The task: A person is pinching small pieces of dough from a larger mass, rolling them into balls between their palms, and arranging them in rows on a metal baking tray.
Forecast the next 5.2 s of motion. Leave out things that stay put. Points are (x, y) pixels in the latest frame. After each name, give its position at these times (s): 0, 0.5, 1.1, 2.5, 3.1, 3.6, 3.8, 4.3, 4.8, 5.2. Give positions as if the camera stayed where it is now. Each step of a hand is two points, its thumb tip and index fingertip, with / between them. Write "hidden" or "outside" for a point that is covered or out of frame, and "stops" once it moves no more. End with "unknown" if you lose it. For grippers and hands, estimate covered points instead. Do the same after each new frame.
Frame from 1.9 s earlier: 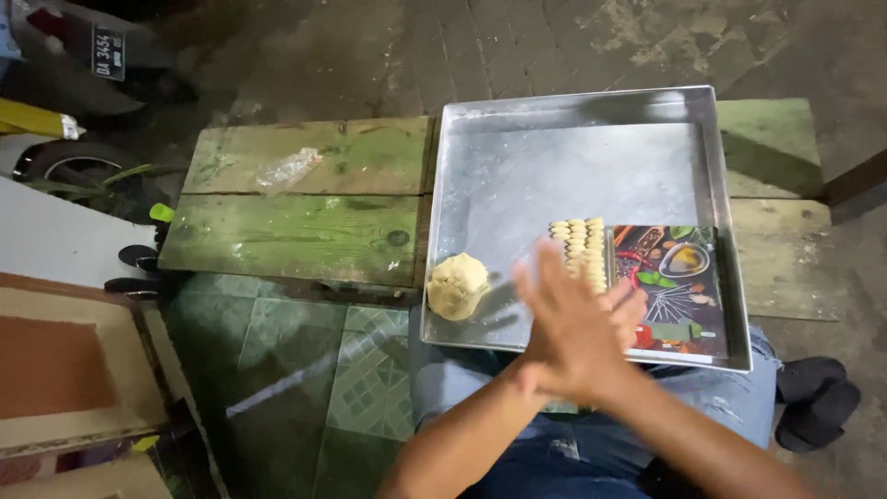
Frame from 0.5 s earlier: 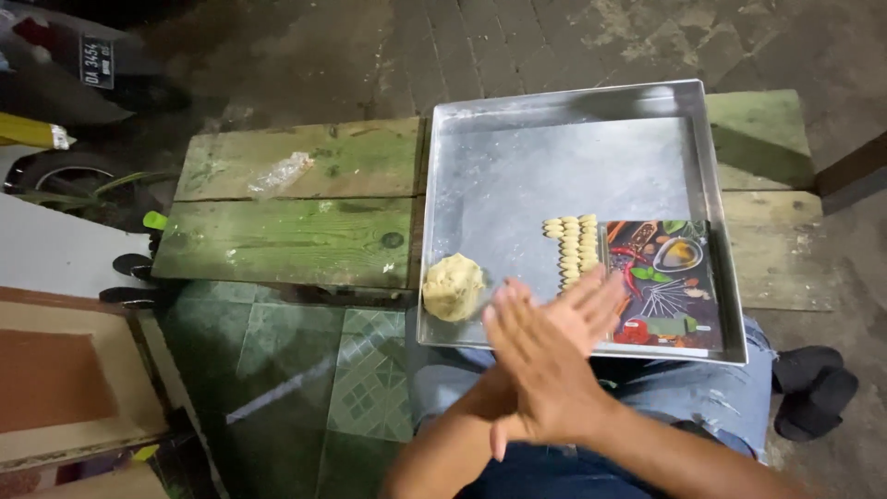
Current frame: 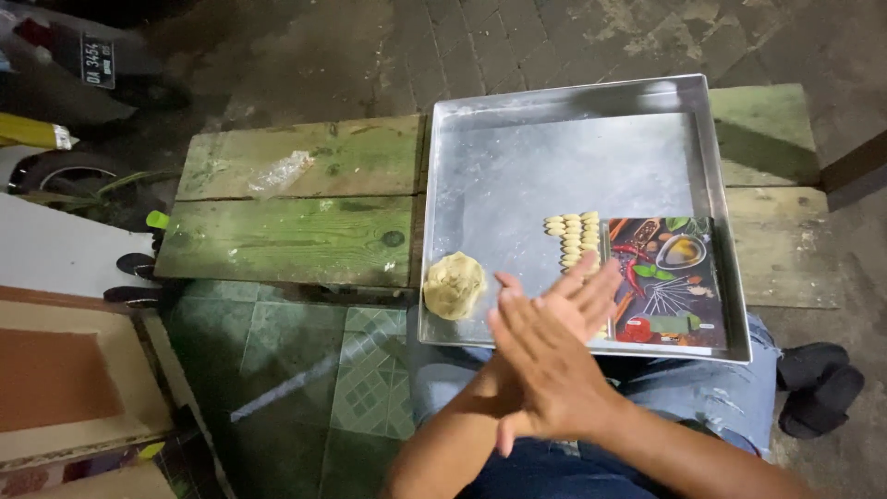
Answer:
left hand: (491, 269)/(592, 248) (480, 267)/(578, 240) (489, 283)/(574, 246) (468, 252)/(583, 227) (562, 276)/(566, 199) (597, 281)/(600, 196) (562, 254)/(566, 186) (535, 252)/(546, 176) (491, 234)/(563, 202) (509, 235)/(565, 214)
right hand: (493, 456)/(487, 317) (502, 441)/(499, 314) (532, 369)/(552, 251) (517, 443)/(508, 296) (628, 256)/(578, 201) (651, 233)/(603, 197) (645, 246)/(599, 200) (636, 253)/(599, 202) (664, 213)/(621, 169) (552, 292)/(550, 245)

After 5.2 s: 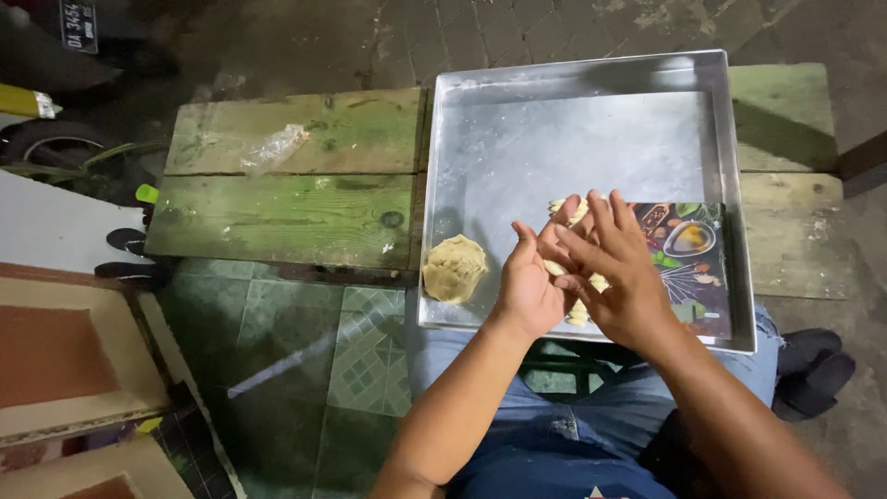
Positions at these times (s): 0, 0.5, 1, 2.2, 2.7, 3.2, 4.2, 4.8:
small oval dough piece: (554, 268) (558, 282) hidden hidden hidden (557, 276) hidden (559, 224)
left hand: (515, 221)/(575, 199) (513, 219)/(592, 213) (530, 258)/(627, 223) (527, 234)/(612, 216) (513, 262)/(542, 176) (480, 236)/(570, 202) (480, 254)/(457, 238) (481, 290)/(466, 246)
right hand: (559, 281)/(559, 233) (558, 298)/(548, 273) (508, 344)/(503, 251) (556, 343)/(559, 212) (622, 337)/(585, 207) (640, 222)/(614, 168) (561, 224)/(557, 221) (518, 248)/(515, 244)

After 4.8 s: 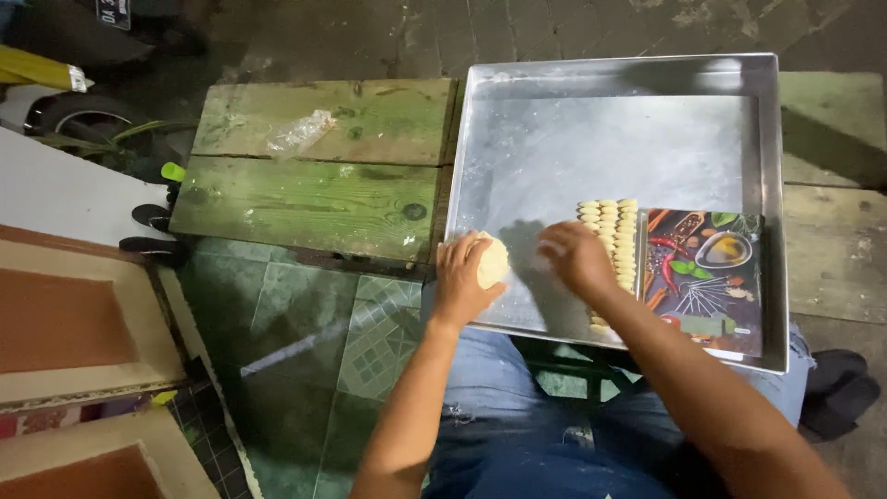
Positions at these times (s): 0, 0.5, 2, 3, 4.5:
small dough piece: hidden hidden (543, 273) (550, 278) (810, 249)
left hand: (503, 288)/(490, 242) (485, 287)/(455, 226) (549, 284)/(546, 262) (548, 283)/(550, 272) (486, 258)/(484, 253)
right hand: (543, 248)/(540, 243) (485, 278)/(480, 269) (548, 274)/(546, 263) (548, 280)/(551, 269) (783, 227)/(782, 224)

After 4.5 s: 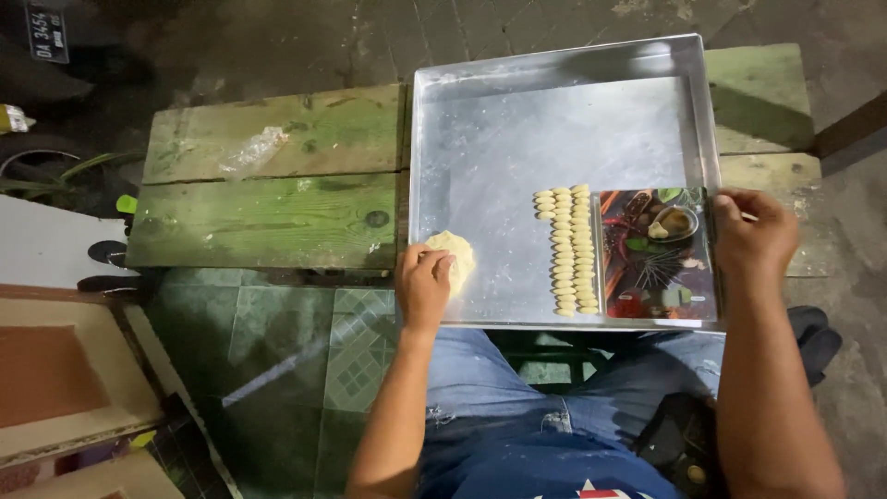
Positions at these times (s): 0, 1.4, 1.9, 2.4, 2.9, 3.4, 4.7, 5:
small dough piece: (747, 216) hidden (527, 296) (482, 290) (469, 293) (485, 284) (507, 285) (508, 282)
left hand: (449, 259)/(446, 254) (557, 295)/(548, 258) (538, 298)/(539, 286) (487, 283)/(489, 282) (467, 279)/(472, 282) (485, 266)/(489, 271) (507, 260)/(512, 264) (506, 262)/(510, 274)
right hand: (720, 198)/(720, 195) (568, 268)/(566, 260) (533, 296)/(537, 281) (466, 265)/(461, 260) (455, 263)/(448, 256) (481, 290)/(483, 279) (512, 286)/(496, 250) (513, 285)/(507, 261)

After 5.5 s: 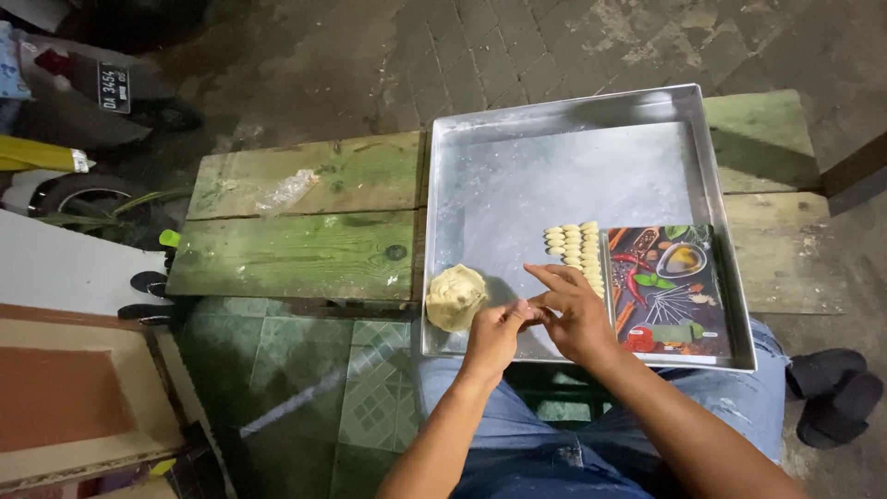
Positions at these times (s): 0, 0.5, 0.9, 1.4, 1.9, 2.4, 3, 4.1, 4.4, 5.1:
small dough piece: (534, 312) (541, 304) (534, 307) (542, 305) (534, 300) (514, 304) hidden hidden hidden hidden
left hand: (540, 295)/(548, 308) (539, 289)/(552, 306) (536, 295)/(541, 299) (543, 299)/(549, 312) (532, 281)/(545, 292) (498, 264)/(533, 257) (509, 265)/(576, 253) (467, 257)/(553, 241) (505, 256)/(581, 247) (516, 268)/(613, 267)
right hand: (523, 310)/(525, 306) (535, 304)/(536, 300) (537, 304)/(523, 289) (537, 307)/(533, 303) (527, 306)/(528, 289) (519, 314)/(507, 294) (503, 333)/(508, 243) (501, 415)/(506, 298) (503, 394)/(507, 261) (537, 332)/(551, 223)

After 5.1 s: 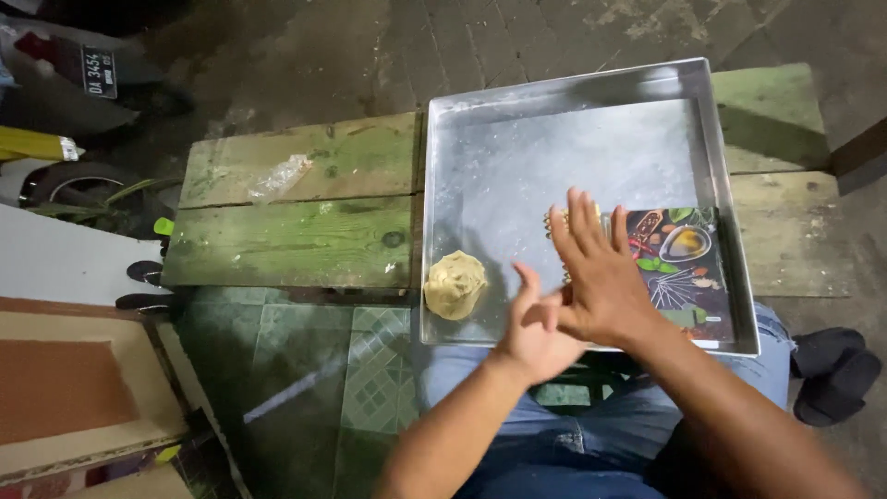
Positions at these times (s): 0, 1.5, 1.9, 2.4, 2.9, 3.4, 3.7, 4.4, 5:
left hand: (517, 258)/(616, 255) (510, 259)/(579, 220) (503, 245)/(591, 220) (473, 242)/(565, 217) (486, 264)/(548, 212) (542, 277)/(571, 231) (487, 238)/(557, 210) (517, 255)/(616, 250) (502, 261)/(525, 204)
right hand: (538, 322)/(552, 210) (496, 408)/(488, 283) (500, 404)/(495, 277) (507, 393)/(505, 274) (550, 334)/(557, 220) (594, 266)/(607, 192) (540, 397)/(537, 244) (539, 361)/(539, 224) (569, 348)/(561, 247)

